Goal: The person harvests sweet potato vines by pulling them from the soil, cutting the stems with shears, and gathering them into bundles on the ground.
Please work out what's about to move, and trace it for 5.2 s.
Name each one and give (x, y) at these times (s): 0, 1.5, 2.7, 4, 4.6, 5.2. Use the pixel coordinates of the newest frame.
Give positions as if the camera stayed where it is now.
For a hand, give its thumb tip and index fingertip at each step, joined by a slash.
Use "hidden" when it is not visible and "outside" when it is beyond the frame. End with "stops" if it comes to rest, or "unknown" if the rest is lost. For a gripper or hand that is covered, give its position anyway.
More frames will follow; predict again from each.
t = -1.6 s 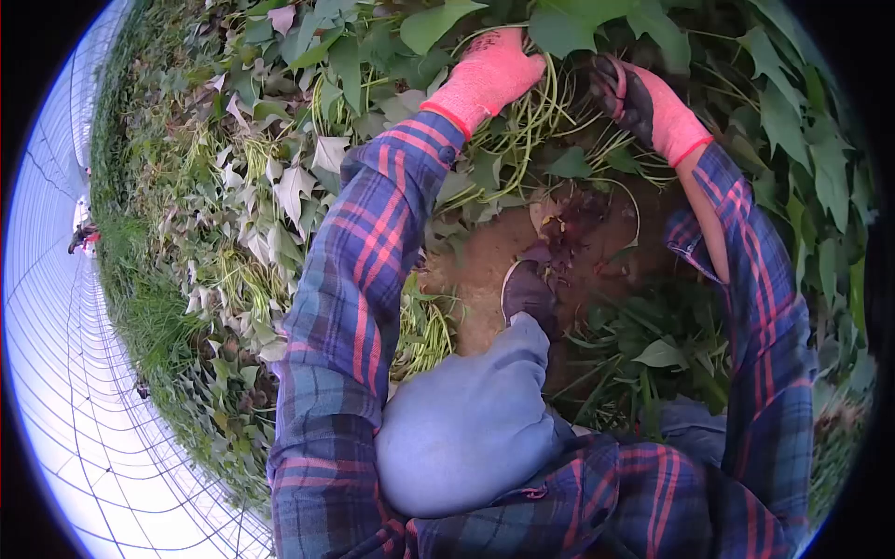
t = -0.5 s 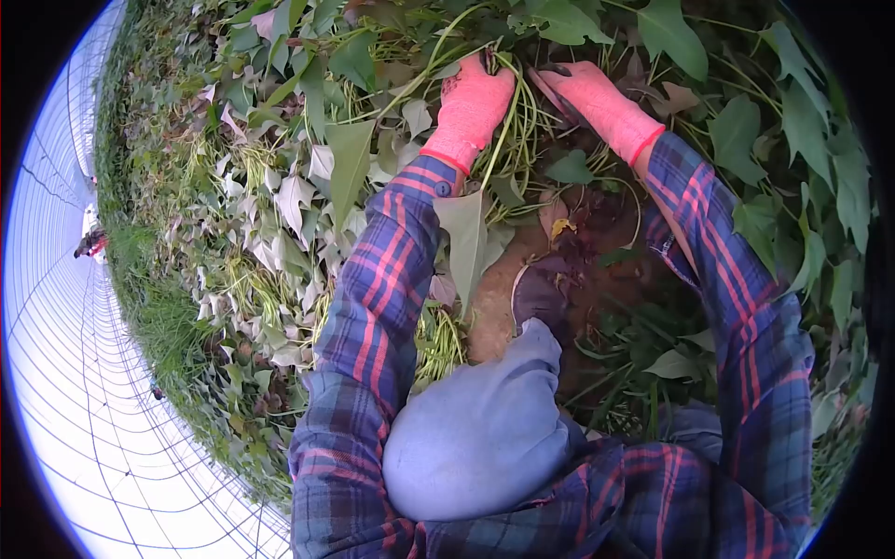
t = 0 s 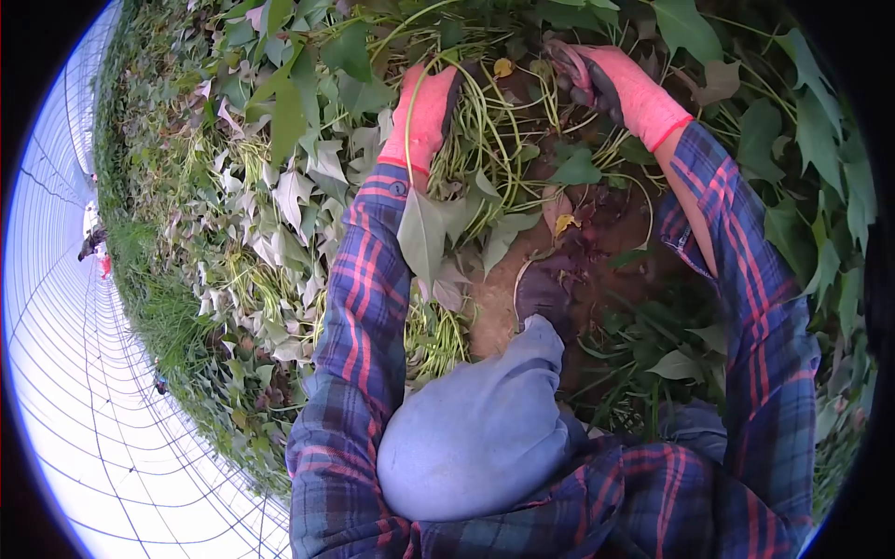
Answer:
pink-handled shears: (564, 60) (555, 80) (562, 156) (586, 72) (584, 26) outside
large bunch of sweet potato vines: (461, 95) (468, 135) (391, 223) (476, 80) (507, 76) (469, 31)
left hand: (463, 77)/(463, 65) (458, 105)/(459, 88) (408, 190)/(385, 173) (509, 46)/(482, 23) (524, 72)/(504, 42) (481, 20)/(462, 16)
right hand: (558, 45)/(555, 61) (532, 49)/(536, 71) (560, 154)/(553, 146) (590, 66)/(593, 70) (585, 28)/(580, 19) outside

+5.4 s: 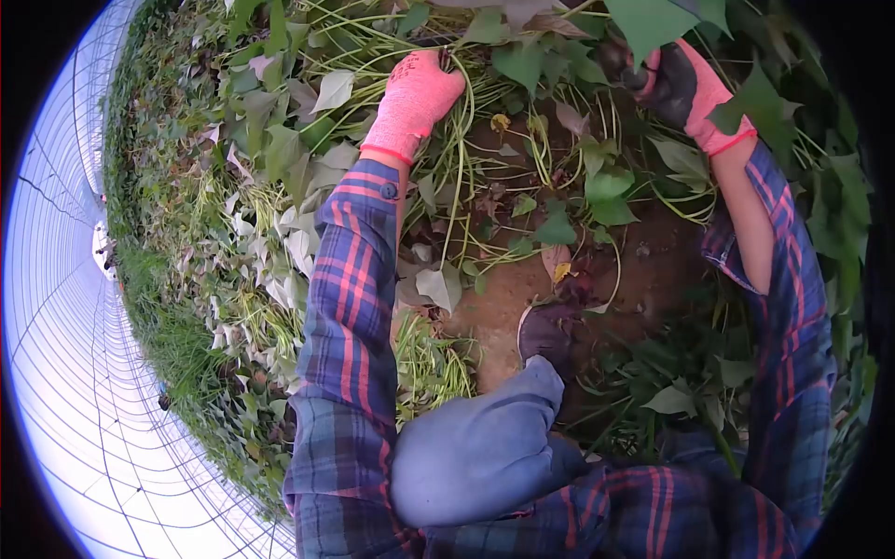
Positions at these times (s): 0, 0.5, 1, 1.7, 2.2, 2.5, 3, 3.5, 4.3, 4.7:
pink-handled shears: (626, 64) (575, 95) (574, 52) (530, 87) (535, 91) (516, 67) (464, 94) (534, 87) (519, 93) (514, 78)
large bunch of sweet potato vines: (447, 84) (456, 87) (460, 105) (451, 95) (440, 95) (435, 138) (431, 155) (396, 59) (413, 64) (399, 83)
left hand: (459, 74)/(441, 66) (464, 72)/(447, 61) (461, 105)/(453, 97) (459, 92)/(444, 84) (453, 96)/(434, 85) (452, 146)/(427, 116) (439, 167)/(425, 124) (399, 38)/(386, 26) (477, 69)/(479, 55) (456, 82)/(456, 59)
right hand: (657, 34)/(627, 26) (542, 60)/(526, 40) (618, 47)/(574, 14) (552, 68)/(526, 67) (518, 89)/(517, 89) (503, 55)/(503, 61) (463, 120)/(464, 84) (522, 87)/(535, 77) stops

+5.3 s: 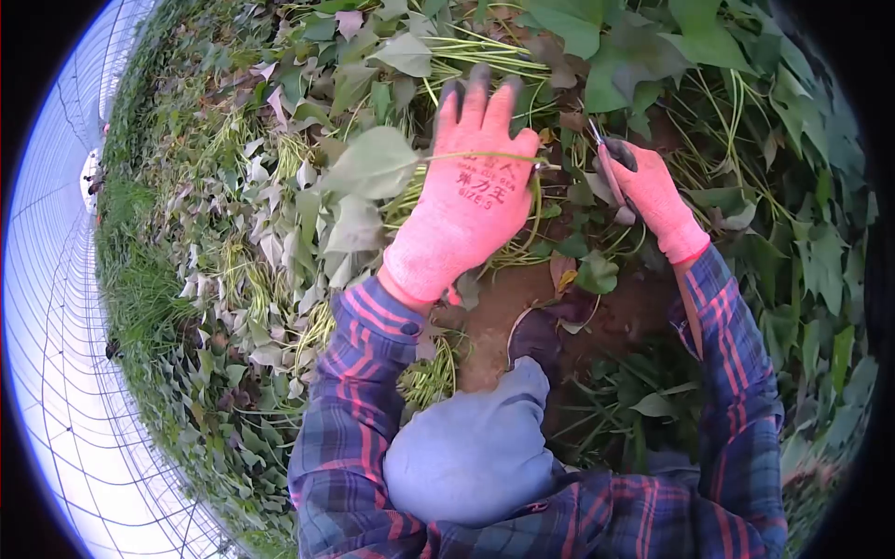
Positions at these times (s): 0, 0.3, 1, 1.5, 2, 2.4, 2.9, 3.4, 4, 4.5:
pink-handled shears: (606, 158) (608, 195) (643, 183) (488, 304) (484, 257) (505, 228) (490, 287) (477, 300) (609, 109) (611, 126)
large bunch of sweet potato vines: (503, 147) (498, 75) (488, 121) (431, 359) (462, 338) (424, 328) (418, 296) (422, 285) (404, 266) (438, 262)
left hand: (515, 168)/(520, 134) (559, 86)/(557, 64) (526, 128)/(520, 100) (464, 382)/(454, 323) (486, 352)/(484, 309) (437, 324)/(432, 299) (409, 299)/(411, 255) (450, 322)/(444, 277) (427, 275)/(409, 247) (455, 277)/(437, 247)
right hand: (606, 154)/(609, 161) (608, 190)/(611, 197) (630, 204)/(635, 169) (492, 351)/(506, 254) (475, 282)/(487, 217) (484, 278)/(485, 215) (470, 350)/(465, 286) (461, 341)/(455, 272) (624, 98)/(604, 96) (629, 122)/(610, 119)

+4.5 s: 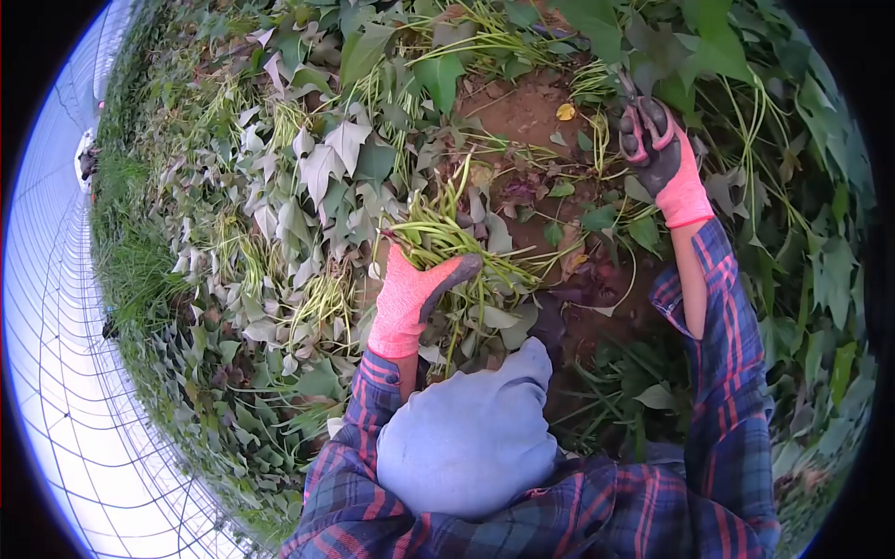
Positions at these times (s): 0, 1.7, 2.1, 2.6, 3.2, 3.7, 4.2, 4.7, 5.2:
pink-handled shears: (636, 109) hidden hidden (844, 314) (831, 355) (829, 434) (803, 421) (815, 417) (794, 352)
large bunch of sweet potato vines: (447, 240) (698, 265) (625, 281) (557, 431) (497, 359) (504, 362) (691, 492) stops
left hand: (465, 258)/(446, 224) (684, 275)/(686, 242) (650, 309)/(632, 288) (575, 432)/(547, 410) (520, 360)/(478, 351) (530, 383)/(491, 367) (802, 451)/(804, 434) (715, 316)/(717, 299) (830, 319)/(832, 303)

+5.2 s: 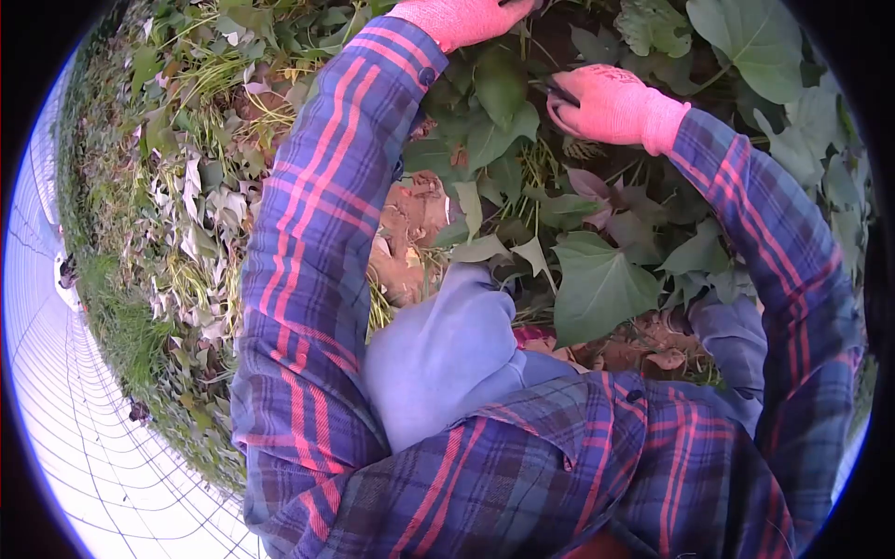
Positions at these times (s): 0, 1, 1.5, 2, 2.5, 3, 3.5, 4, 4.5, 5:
pink-handled shears: (557, 95) (594, 120) (573, 116) (555, 113) (543, 107) (567, 122) (547, 128) (535, 126) (575, 144) (517, 163)
small bunch of sweet potato vines: (538, 168) (538, 168) (538, 168) (538, 168) (538, 168) (520, 170) (530, 170) (528, 171) (498, 178) (453, 173)
left hand: (526, 8)/outside (396, 114)/(396, 107) (534, 102)/(530, 84) (484, 99)/(473, 83) (486, 95)/(474, 82) (498, 121)/(511, 127) (488, 126)/(474, 126) (490, 127)/(496, 114) (469, 155)/(470, 145) (474, 175)/(466, 137)
right hand: (571, 98)/(584, 96) (597, 129)/(610, 133) (590, 84)/(582, 62) (576, 98)/(554, 96) (540, 102)/(516, 100) (579, 92)/(562, 86) (567, 107)/(558, 103) (540, 119)/(541, 117) (574, 154)/(571, 135) (526, 194)/(521, 125)

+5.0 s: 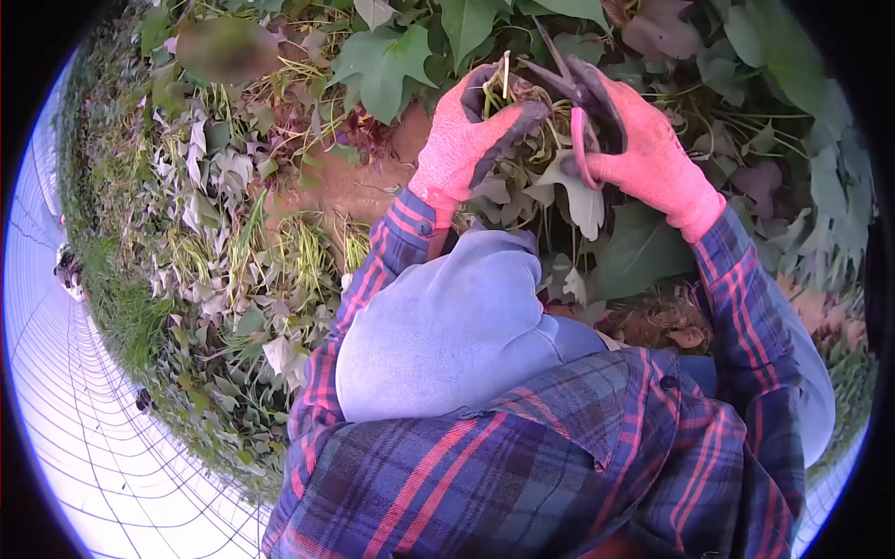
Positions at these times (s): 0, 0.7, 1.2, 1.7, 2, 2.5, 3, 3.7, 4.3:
pink-handled shears: (576, 101) (613, 123) (634, 84) (614, 123) (634, 126) (692, 102) (765, 109) (752, 82) (614, 72)
small bunch of sweet potato vines: (509, 105) (516, 106) (565, 97) (536, 94) (581, 127) (481, 80) (244, 282) (374, 252) hidden
leafy sweet potato vine sprig: hidden (567, 124) (596, 131) (579, 137) (609, 148) (637, 101) (659, 66) (632, 72) (545, 159)
left hand: (531, 109)/(518, 75) (515, 100)/(522, 84) (563, 123)/(560, 93) (547, 102)/(549, 91) (578, 165)/(588, 126) (451, 69)/(481, 56) (175, 284)/(183, 267) (390, 249)/(357, 254) (542, 160)/(541, 144)
right hand: (583, 134)/(581, 63) (600, 142)/(611, 80) (618, 102)/(621, 60) (604, 144)/(617, 107) (621, 144)/(622, 120) (689, 127)/(680, 99) (748, 121)/(749, 98) (731, 132)/(740, 88) (617, 80)/(603, 79)

